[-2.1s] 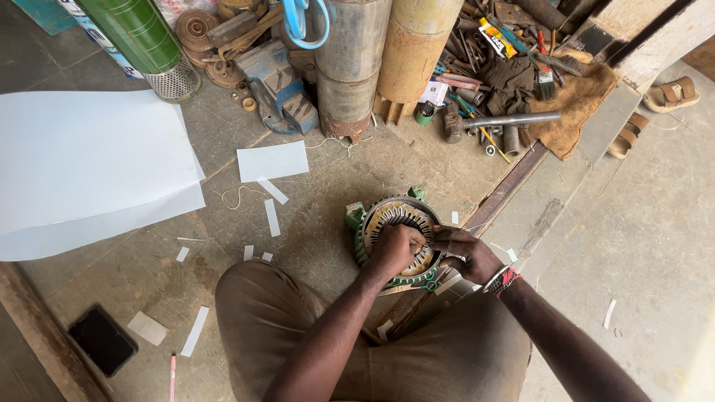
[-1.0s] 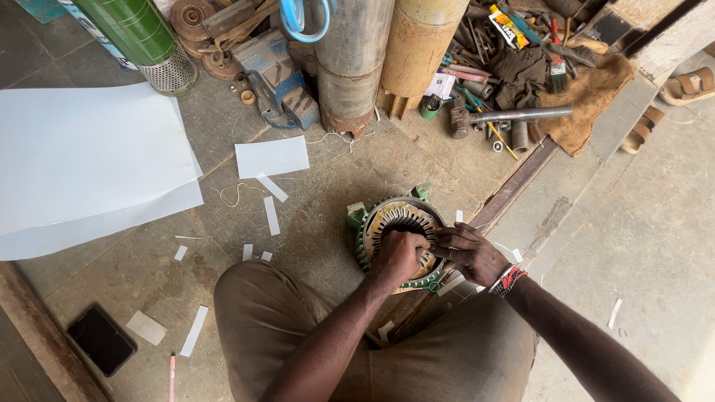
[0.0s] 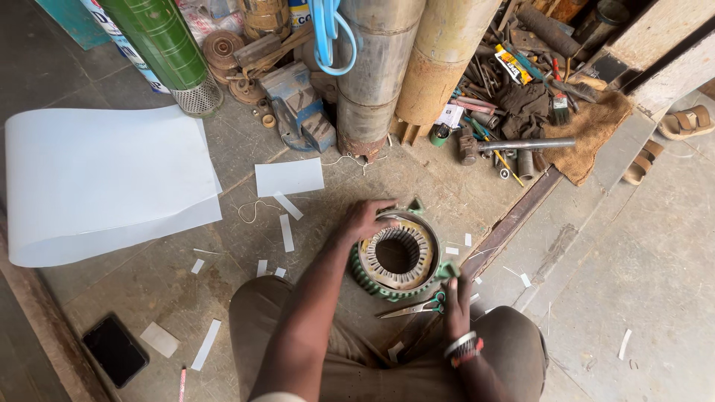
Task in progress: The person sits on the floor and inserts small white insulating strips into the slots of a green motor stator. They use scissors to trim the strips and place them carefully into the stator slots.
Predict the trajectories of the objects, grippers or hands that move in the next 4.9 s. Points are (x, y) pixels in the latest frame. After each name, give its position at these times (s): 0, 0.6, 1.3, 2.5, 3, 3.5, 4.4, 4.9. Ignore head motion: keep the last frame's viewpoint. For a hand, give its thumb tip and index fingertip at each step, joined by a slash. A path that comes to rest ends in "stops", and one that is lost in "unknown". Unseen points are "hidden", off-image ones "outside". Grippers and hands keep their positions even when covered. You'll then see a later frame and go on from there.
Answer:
white insulating strip: (287, 232) (287, 232) (284, 234) (366, 188) (344, 204) (326, 204) (412, 349) (420, 361)
left hand: (397, 222)/(396, 197) (282, 242)/(275, 220) (291, 236)/(283, 220) (355, 195)/(353, 188) (338, 212)/(330, 202) (315, 217)/(314, 215) (405, 353)/(412, 340) (397, 361)/(408, 357)
right hand: (453, 276)/(451, 262) (440, 306)/(440, 296) (443, 309)/(446, 297) (495, 336)/(500, 329) (494, 335)/(497, 333) (492, 339)/(493, 336) (411, 360)/(402, 352) (404, 367)/(408, 348)

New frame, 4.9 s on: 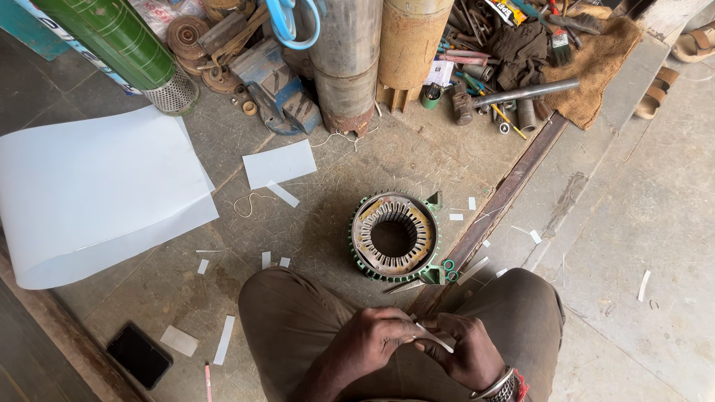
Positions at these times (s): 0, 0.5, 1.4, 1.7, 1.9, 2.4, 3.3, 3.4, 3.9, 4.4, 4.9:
green motor stator: (393, 237) (393, 237) (393, 237) (393, 237) (394, 235) (398, 221) stops
white insulating strip: (433, 338) (436, 339) (429, 341) (441, 321) (460, 310) (474, 277) (432, 228) (432, 228) hidden hidden hidden
left hand: (410, 340)/(421, 335) (411, 343)/(418, 335) (398, 337)/(408, 337) (404, 296)/(375, 243) (414, 275)/(368, 233) (436, 281)/(402, 249) (419, 237)/(420, 195) (421, 233)/(425, 200) (423, 231)/(422, 203) (423, 233)/(416, 208) (423, 231)/(425, 214)
right hand: (418, 345)/(420, 325) (422, 351)/(421, 326) (418, 351)/(415, 327) (432, 324)/(433, 306) (454, 313)/(455, 296) (464, 273)/(469, 268) (435, 236)/(436, 231) (432, 234)/(436, 232) (435, 231)/(438, 226) (435, 237)/(433, 231) (441, 237)/(436, 227)

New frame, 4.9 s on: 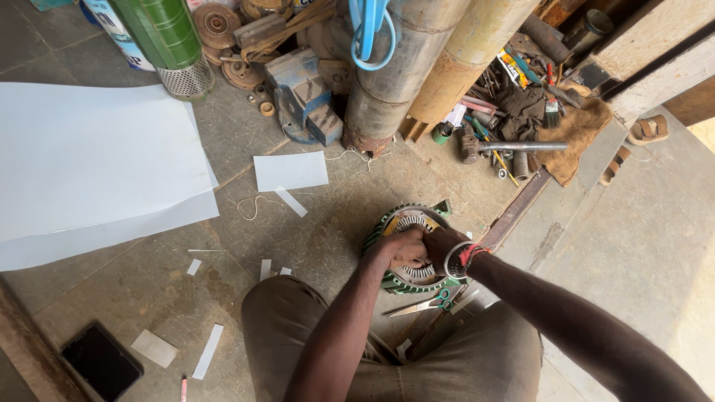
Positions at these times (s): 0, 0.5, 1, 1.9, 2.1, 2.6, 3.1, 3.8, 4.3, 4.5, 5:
left hand: (429, 260)/(429, 243) (430, 252)/(435, 243) (443, 219)/(439, 244) (431, 262)/(436, 252) (432, 258)/(433, 254) (427, 260)/(431, 255) (423, 259)/(426, 255) (427, 255)/(430, 253) stops
right hand: (441, 267)/(436, 257) (440, 264)/(442, 258) (439, 265)/(440, 259) (452, 273)/(445, 258) (448, 274)/(446, 259) (449, 274)/(440, 261) (453, 278)/(436, 261) (455, 276)/(435, 260) (444, 279)/(433, 260) (444, 282)/(434, 260) (445, 270)/(436, 257)

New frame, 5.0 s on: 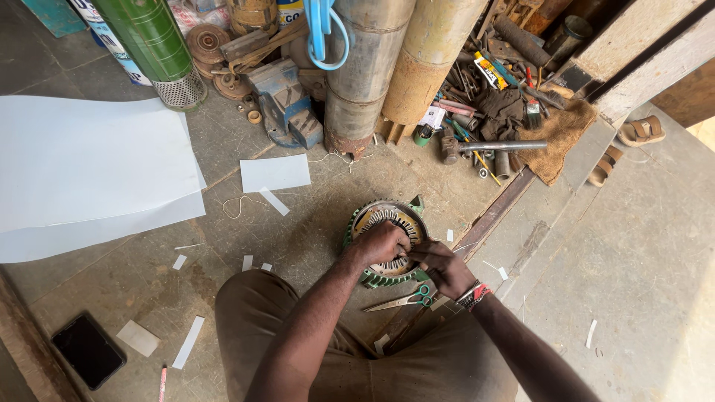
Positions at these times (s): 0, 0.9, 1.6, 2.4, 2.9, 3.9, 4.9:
white insulating strip: (274, 201) (283, 216) (310, 241) (410, 321) (414, 325) (429, 287) (422, 257)
left hand: (405, 250)/(408, 251) (311, 244)/(282, 220) (307, 230)/(297, 219) (377, 321)/(389, 318) (380, 321)/(394, 320) (405, 280)/(411, 278) (411, 256)/(413, 250)
right hand: (421, 265)/(412, 253) (445, 245)/(437, 237) (438, 241)/(430, 238) (392, 333)/(395, 310) (397, 337)/(399, 312) (418, 289)/(418, 280) (417, 262)/(420, 250)

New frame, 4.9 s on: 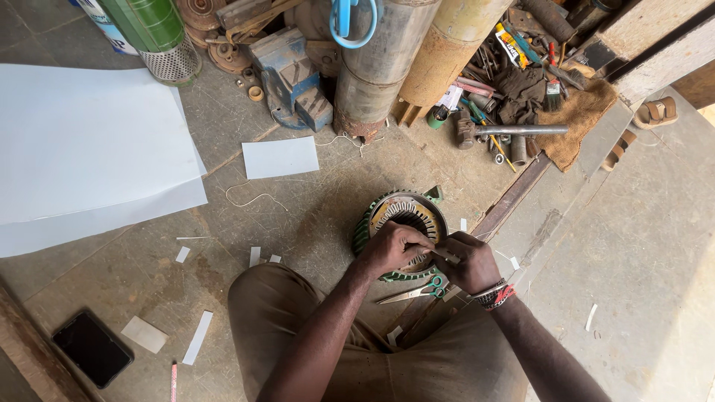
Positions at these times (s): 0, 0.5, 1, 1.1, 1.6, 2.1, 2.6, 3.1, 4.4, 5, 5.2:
left hand: (429, 252)/(431, 245) (427, 259)/(431, 253) (419, 241)/(426, 239) (416, 244)/(425, 240) (414, 245)/(419, 243) (414, 243)/(414, 243) (415, 240)/(415, 204) (425, 240)/(413, 204) (430, 200)/(436, 219) (423, 183)/(435, 212) (428, 189)/(431, 207)
right hand: (436, 258)/(439, 246) (436, 269)/(436, 253) (439, 249)/(438, 244) (435, 247)/(435, 245) (435, 240)/(436, 242) (436, 238)/(437, 241) (432, 239)/(432, 241) (434, 240)/(434, 236) (437, 246)/(431, 236) (443, 243)/(435, 237) (437, 242)/(433, 235)

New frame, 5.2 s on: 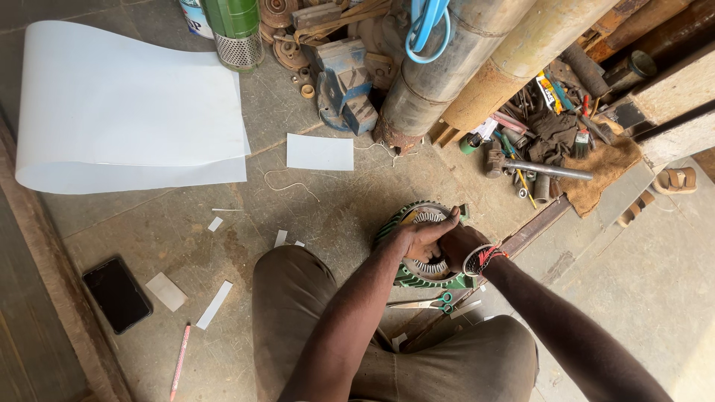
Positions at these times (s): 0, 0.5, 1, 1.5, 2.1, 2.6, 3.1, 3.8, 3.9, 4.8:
left hand: (459, 205)/(453, 226) (459, 201)/(457, 235) (458, 201)/(447, 234) (453, 207)/(441, 233) (443, 261)/(445, 254) (438, 263)/(440, 256) stops
right hand: (453, 260)/(450, 253) (453, 262)/(449, 250) (449, 266)/(443, 254) (462, 279)/(455, 257) (454, 285)/(455, 260) stops

